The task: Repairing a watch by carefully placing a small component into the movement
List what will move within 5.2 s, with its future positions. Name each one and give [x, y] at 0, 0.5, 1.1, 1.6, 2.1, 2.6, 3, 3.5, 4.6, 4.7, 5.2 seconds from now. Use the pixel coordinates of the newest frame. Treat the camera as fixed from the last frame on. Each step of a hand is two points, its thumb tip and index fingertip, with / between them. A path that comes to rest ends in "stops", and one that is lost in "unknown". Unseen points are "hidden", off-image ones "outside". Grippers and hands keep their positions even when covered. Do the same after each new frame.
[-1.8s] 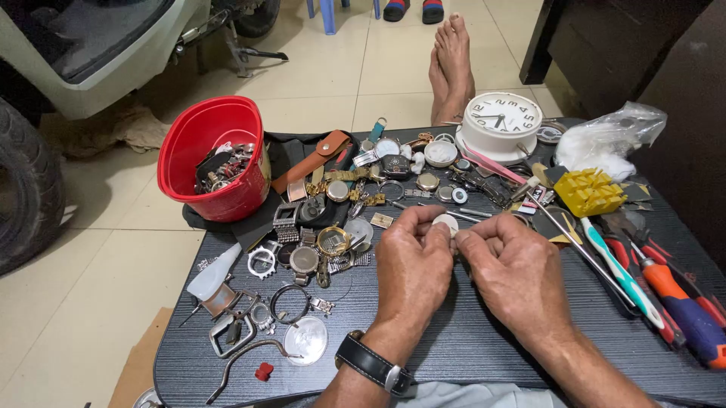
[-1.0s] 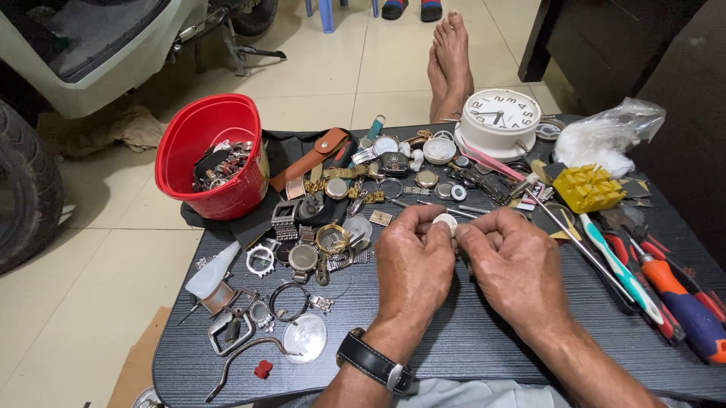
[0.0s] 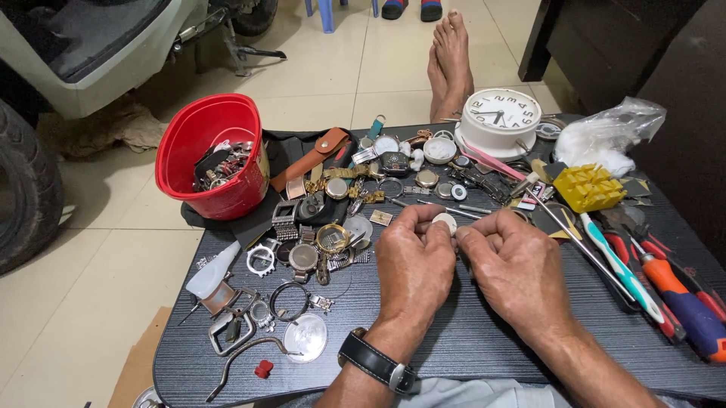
left hand: [435, 229]/[444, 214] [441, 231]/[446, 219] [442, 229]/[447, 219] [442, 231]/[448, 220] [445, 230]/[444, 220] [440, 229]/[445, 213] [446, 225]/[448, 219] [443, 232]/[441, 209] [448, 234]/[430, 204] stops

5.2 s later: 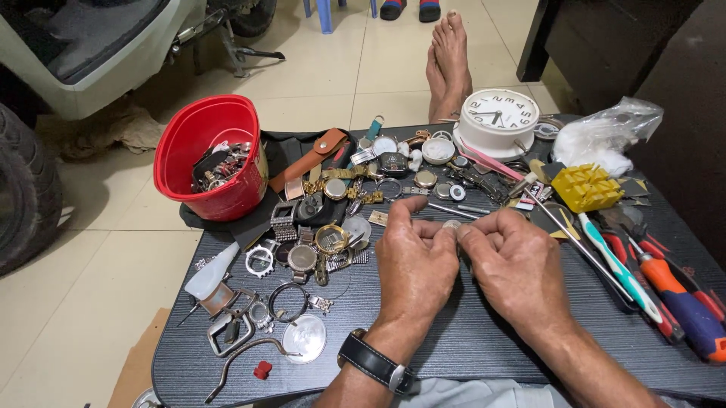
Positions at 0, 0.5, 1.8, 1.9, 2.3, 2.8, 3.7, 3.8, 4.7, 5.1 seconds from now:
small round watch movement with cream dial: [451, 228] [450, 225] [447, 224] [443, 221] [439, 213] [449, 219] stops
left hand: [445, 235]/[424, 204] [441, 230]/[449, 215] [441, 228]/[427, 202] [440, 227]/[442, 209] [435, 218]/[435, 210] [436, 224]/[444, 212] [436, 224]/[449, 213] [439, 224]/[450, 215] [440, 224]/[444, 213] [445, 226]/[452, 219]
right hand: [466, 235]/[468, 239] [470, 234]/[469, 235] [469, 236]/[473, 246] [472, 233]/[475, 241] [460, 223]/[463, 220] [464, 226]/[465, 230] [463, 234]/[461, 239] [467, 229]/[465, 234] [464, 231]/[466, 244] [465, 229]/[468, 242]

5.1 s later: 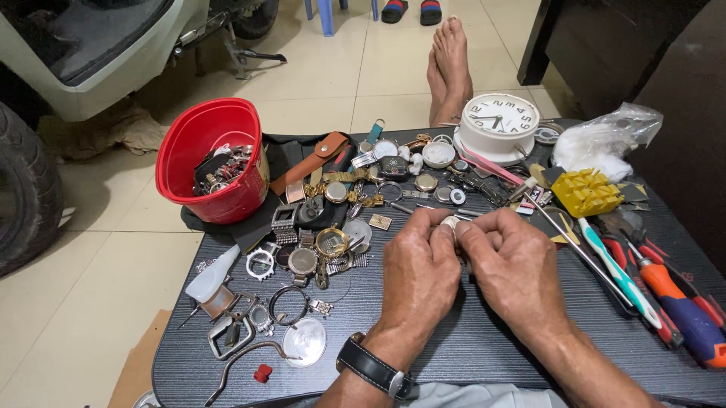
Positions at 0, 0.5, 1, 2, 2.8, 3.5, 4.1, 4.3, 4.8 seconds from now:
left hand: [445, 230]/[451, 223] [443, 230]/[458, 218] [441, 231]/[455, 217] [437, 225]/[441, 216] [438, 222]/[438, 211] [440, 225]/[436, 223] [430, 227]/[438, 210] [431, 226]/[438, 210] [432, 225]/[449, 209]

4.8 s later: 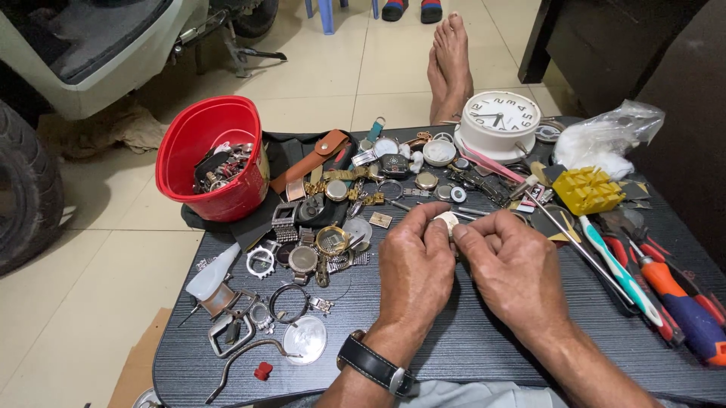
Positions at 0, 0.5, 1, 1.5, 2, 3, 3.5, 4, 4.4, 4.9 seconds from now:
left hand: [432, 224]/[449, 208] [445, 228]/[449, 219] [439, 226]/[446, 217] [444, 228]/[452, 216] [444, 229]/[449, 220] [444, 235]/[455, 231] [445, 221]/[446, 208] [438, 229]/[448, 210] [439, 231]/[449, 217] [440, 230]/[452, 219]
right hand: [462, 235]/[464, 240] [464, 232]/[467, 247] [467, 232]/[469, 244] [467, 228]/[466, 235] [464, 234]/[467, 249] [460, 236]/[464, 229] [464, 231]/[472, 222] [465, 244]/[467, 250] stops

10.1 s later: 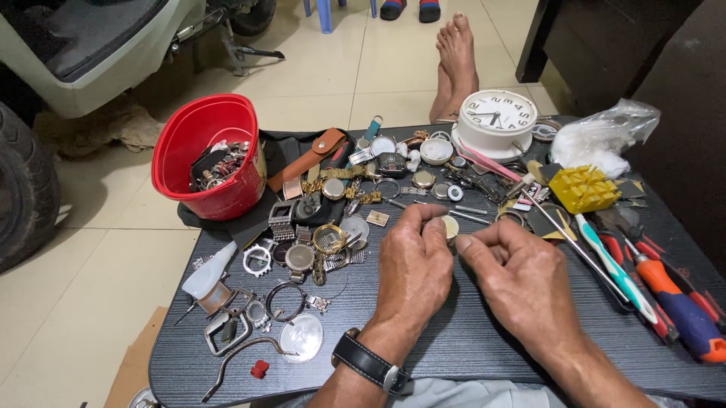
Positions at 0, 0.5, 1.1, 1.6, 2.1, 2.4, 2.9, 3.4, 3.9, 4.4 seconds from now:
right hand: [467, 248]/[469, 259] [461, 246]/[465, 259] [469, 240]/[472, 256] [464, 245]/[466, 260] [472, 240]/[473, 254] [466, 246]/[469, 263] [466, 251]/[468, 267] [483, 232]/[482, 239] [468, 237]/[473, 250] [462, 249]/[466, 260]

